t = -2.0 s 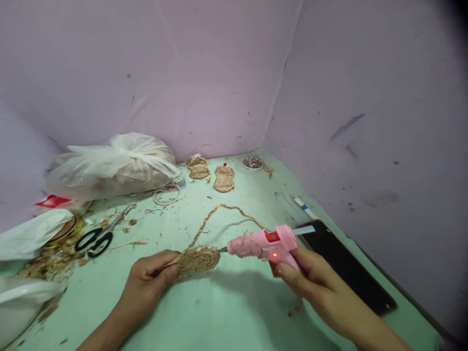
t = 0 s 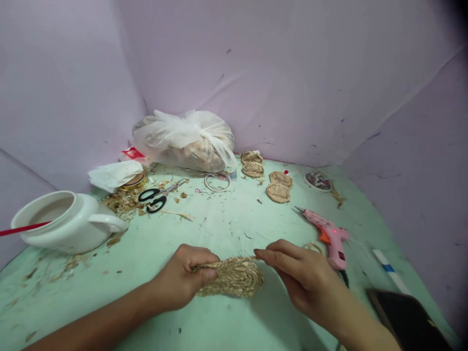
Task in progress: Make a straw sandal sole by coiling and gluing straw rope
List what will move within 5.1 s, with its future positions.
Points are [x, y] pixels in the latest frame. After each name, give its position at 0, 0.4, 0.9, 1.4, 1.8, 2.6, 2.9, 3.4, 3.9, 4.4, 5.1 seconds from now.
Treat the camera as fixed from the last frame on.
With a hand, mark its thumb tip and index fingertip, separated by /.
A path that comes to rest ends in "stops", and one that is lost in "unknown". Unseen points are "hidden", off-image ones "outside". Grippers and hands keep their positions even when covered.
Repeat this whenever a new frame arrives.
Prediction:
coiled straw sole with rope tail: [230, 277] [228, 273] [228, 271] [227, 270] [229, 265] [227, 278] stops
left hand: [218, 271]/[215, 286] [218, 268]/[216, 280] [220, 267]/[217, 275] [220, 265]/[217, 272] [227, 262]/[227, 263] [199, 236]/[205, 235] [211, 272]/[211, 280] [205, 258]/[207, 265] [207, 252]/[202, 263] [205, 253]/[197, 270] [212, 268]/[206, 287]
right hand: [281, 263]/[253, 257] [281, 270]/[263, 268] [282, 277]/[260, 270] [276, 280]/[258, 277] [267, 269]/[255, 252] [267, 253]/[258, 238] [255, 287]/[247, 277] [266, 279]/[258, 272] [274, 287]/[274, 279] [280, 284]/[275, 278] [254, 293]/[248, 281]

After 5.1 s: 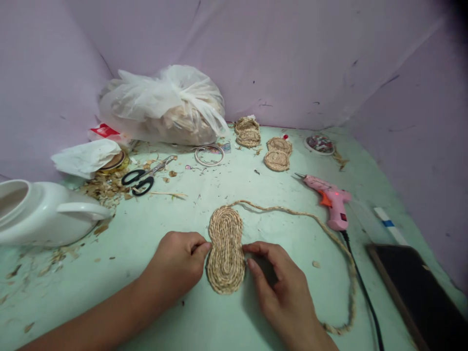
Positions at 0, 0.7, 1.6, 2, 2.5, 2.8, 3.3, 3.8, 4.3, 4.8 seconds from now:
coiled straw sole with rope tail: [226, 250] [226, 247] [227, 246] [225, 244] [225, 245] [227, 245] [228, 243] stops
left hand: [210, 243]/[205, 261] [212, 242]/[211, 262] [211, 253]/[219, 250] [213, 241]/[218, 252] [216, 260]/[218, 258] [216, 268]/[221, 255] [216, 266]/[218, 262] [217, 267]/[220, 263] [217, 266]/[220, 267] [217, 267]/[216, 268]
right hand: [254, 262]/[247, 252] [249, 255]/[243, 254] [245, 259]/[231, 261] [239, 265]/[223, 262] [241, 259]/[224, 266] [235, 266]/[223, 268] [234, 260]/[222, 270] [234, 262]/[223, 275] [232, 257]/[222, 269] [229, 258]/[220, 266]

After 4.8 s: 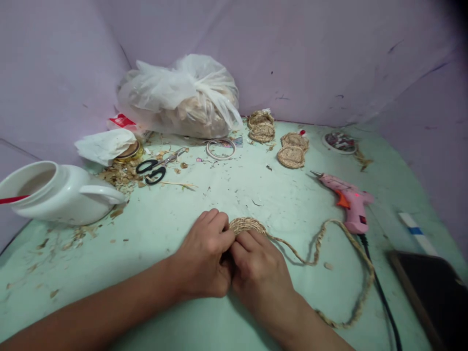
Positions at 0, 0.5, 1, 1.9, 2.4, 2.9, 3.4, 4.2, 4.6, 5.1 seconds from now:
coiled straw sole with rope tail: [238, 233] [242, 240] [246, 236] [256, 247] [261, 254] [273, 247] [269, 250] [251, 252] stops
left hand: [226, 257]/[225, 258] [227, 255]/[228, 251] [232, 249]/[231, 253] unknown
right hand: [238, 250]/[228, 257] [310, 270]/[305, 268] [321, 263]/[315, 261] [286, 282]/[275, 261] [281, 286]/[285, 245] [296, 292]/[302, 251] [296, 303]/[300, 255] [286, 262]/[286, 240] [285, 261]/[282, 246] unknown

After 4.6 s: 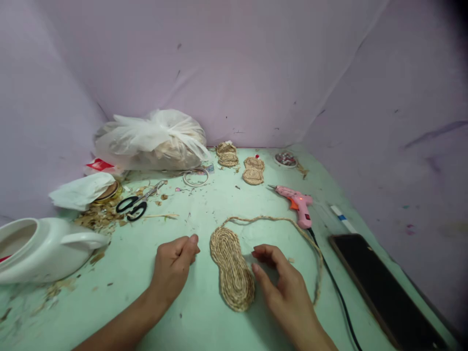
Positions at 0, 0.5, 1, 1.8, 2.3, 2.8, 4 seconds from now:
left hand: [196, 238]/[196, 259] [191, 247]/[197, 246] [197, 245]/[199, 244] [219, 277]/[214, 295] [203, 264]/[211, 272] [202, 235]/[203, 236] [215, 245]/[209, 254]

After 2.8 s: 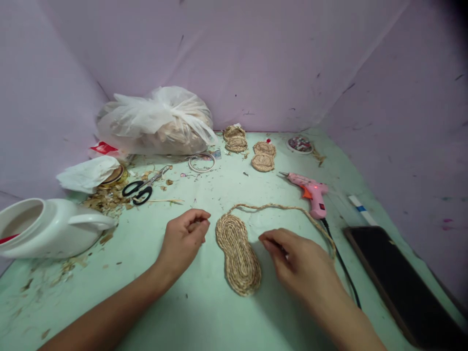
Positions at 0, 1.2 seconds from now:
left hand: [208, 221]/[208, 222] [221, 231]/[215, 240]
right hand: [270, 241]/[261, 240] [258, 263]/[259, 264]

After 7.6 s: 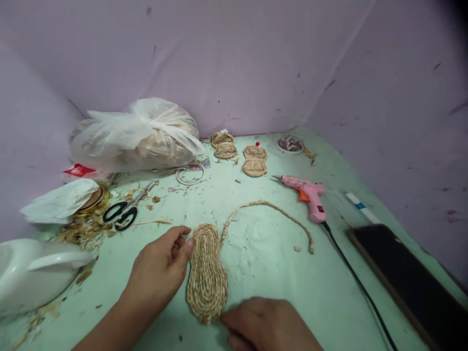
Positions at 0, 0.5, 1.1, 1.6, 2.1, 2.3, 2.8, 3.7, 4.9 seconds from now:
coiled straw sole with rope tail: [206, 273] [209, 261] [209, 267] [214, 284] [215, 283] [221, 279] [203, 282] [209, 277] [217, 289]
left hand: [194, 242]/[190, 236] [215, 287]/[207, 249] [179, 289]/[202, 243] [169, 289]/[178, 255] [177, 286]/[175, 285] [177, 267]/[180, 274] [182, 251]/[179, 252] [194, 254]/[191, 248] [204, 278]/[215, 270]
right hand: [236, 337]/[224, 338] [267, 257]/[255, 252] [252, 224]/[233, 214] [256, 259]/[246, 244] [244, 295]/[230, 261] [254, 286]/[236, 255] [240, 318]/[224, 282] [315, 194]/[320, 202] unknown

